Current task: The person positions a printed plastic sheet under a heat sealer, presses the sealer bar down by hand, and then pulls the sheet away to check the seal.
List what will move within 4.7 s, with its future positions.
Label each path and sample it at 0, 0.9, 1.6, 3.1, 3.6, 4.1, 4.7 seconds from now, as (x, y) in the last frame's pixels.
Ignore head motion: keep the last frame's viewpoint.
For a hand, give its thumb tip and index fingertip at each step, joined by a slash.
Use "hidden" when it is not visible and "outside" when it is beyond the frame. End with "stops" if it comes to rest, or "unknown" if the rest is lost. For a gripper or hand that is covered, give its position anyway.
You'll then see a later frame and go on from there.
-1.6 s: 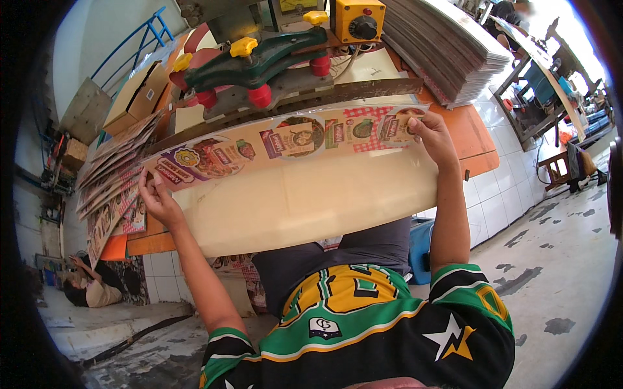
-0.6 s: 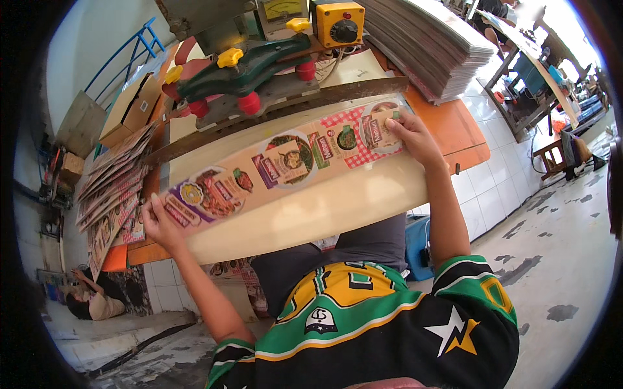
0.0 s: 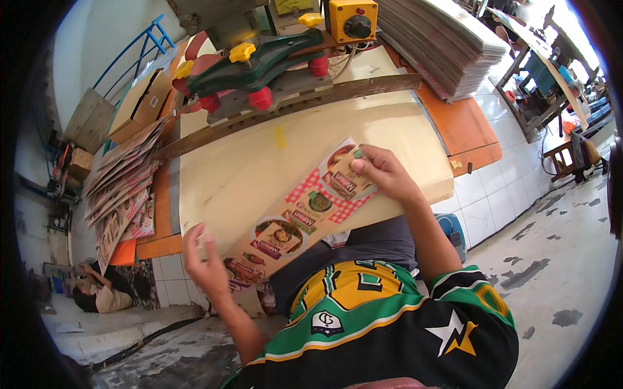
printed card strip in clear plastic sleeve: (295, 224) (317, 236) (308, 247) (469, 153) (445, 149) (443, 166) (470, 150)
left hand: (207, 236)/(200, 228) (302, 206)/(308, 203) (213, 226)/(226, 227) (114, 253)/(118, 247) (224, 207)/(218, 184) (271, 201)/(269, 212) (133, 251)/(145, 261)
right hand: (355, 163)/(347, 164) (320, 234)/(317, 225) (316, 247)/(317, 238) (559, 123)/(550, 113) (552, 129)/(545, 119) (558, 134)/(550, 120) (560, 151)/(555, 139)

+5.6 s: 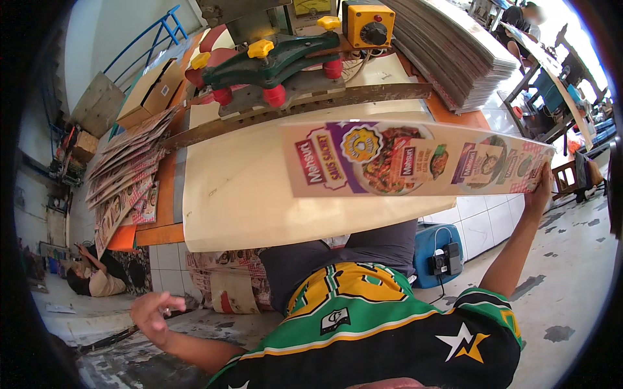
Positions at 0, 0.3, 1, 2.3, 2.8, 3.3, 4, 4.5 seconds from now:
printed card strip in clear plastic sleeve: (448, 160) (393, 183) (218, 219) (126, 146) (135, 140) stops
left hand: (159, 326)/(163, 292) (212, 289)/(207, 264) (259, 251)/(247, 231) (118, 157)/(119, 156) (129, 169)/(130, 165) (176, 195)/(179, 192) (216, 197)/(220, 195) (222, 199)/(225, 198)
right hand: (547, 166)/(541, 154) (519, 157)/(509, 143) (333, 236)/(321, 220) (377, 191)/(368, 195) (375, 190)/(367, 193) (372, 191)/(364, 195) (370, 190)/(363, 193) (365, 197)/(360, 200)

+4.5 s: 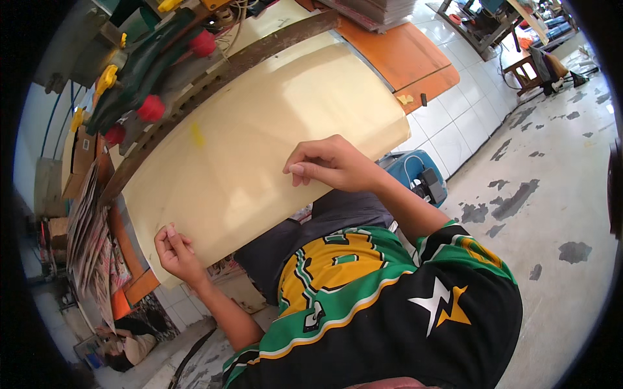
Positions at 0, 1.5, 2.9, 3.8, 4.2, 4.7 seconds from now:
right hand: (295, 170)/(294, 174) outside outside (456, 2)/outside (487, 28)/(485, 10) (521, 26)/(494, 17)

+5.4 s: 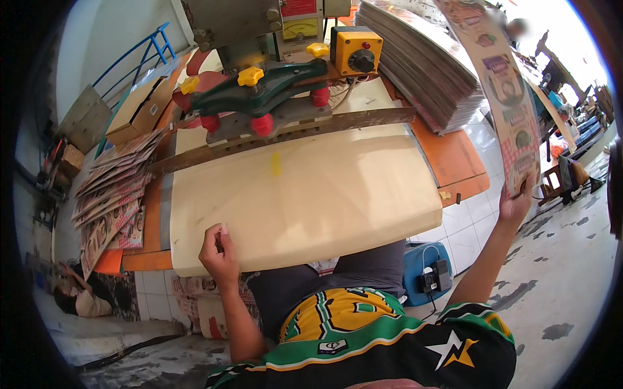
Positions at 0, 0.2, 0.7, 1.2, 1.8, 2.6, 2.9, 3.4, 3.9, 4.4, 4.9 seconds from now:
printed card strip in clear plastic sleeve: (501, 78) (505, 103) (351, 217) (308, 210) (316, 207) (321, 233) (320, 229) (312, 223) (309, 209) (304, 185) (298, 170)
left hand: (223, 229)/(223, 229) (222, 228)/(223, 229) (181, 268)/(184, 233) (169, 241)/(164, 234) (163, 238)/(162, 237) (148, 233)/(155, 231) (146, 227)/(155, 234) (155, 222)/(163, 224) (176, 238)/(177, 239) (187, 216)/(186, 202) (188, 192)/(189, 185)
right hand: (533, 177)/(528, 164) (518, 194)/(514, 181) (489, 190)/(481, 172) (430, 177)/(422, 162) (430, 174)/(422, 170) (440, 166)/(421, 171) (438, 157)/(422, 164) (422, 158)/(408, 165) (425, 182)/(423, 184) (402, 158)/(399, 149) (396, 147)/(392, 141)

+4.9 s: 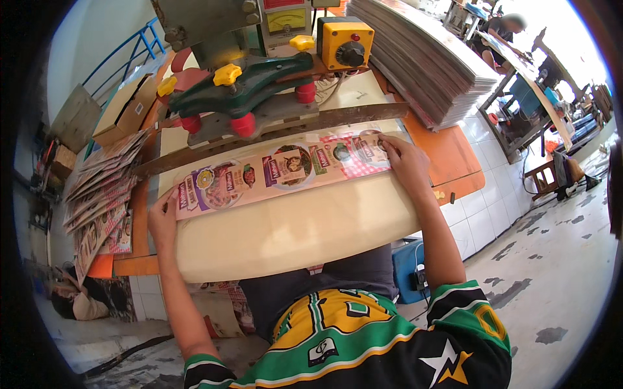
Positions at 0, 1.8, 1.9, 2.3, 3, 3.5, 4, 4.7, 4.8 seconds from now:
left hand: (174, 194)/(174, 186) (178, 194)/(176, 186) (177, 194)/(176, 187) (178, 192)/(175, 185) (174, 193)/(173, 185) (173, 194)/(173, 184) (175, 192)/(173, 184) (179, 204)/(175, 194) (182, 210)/(176, 198)

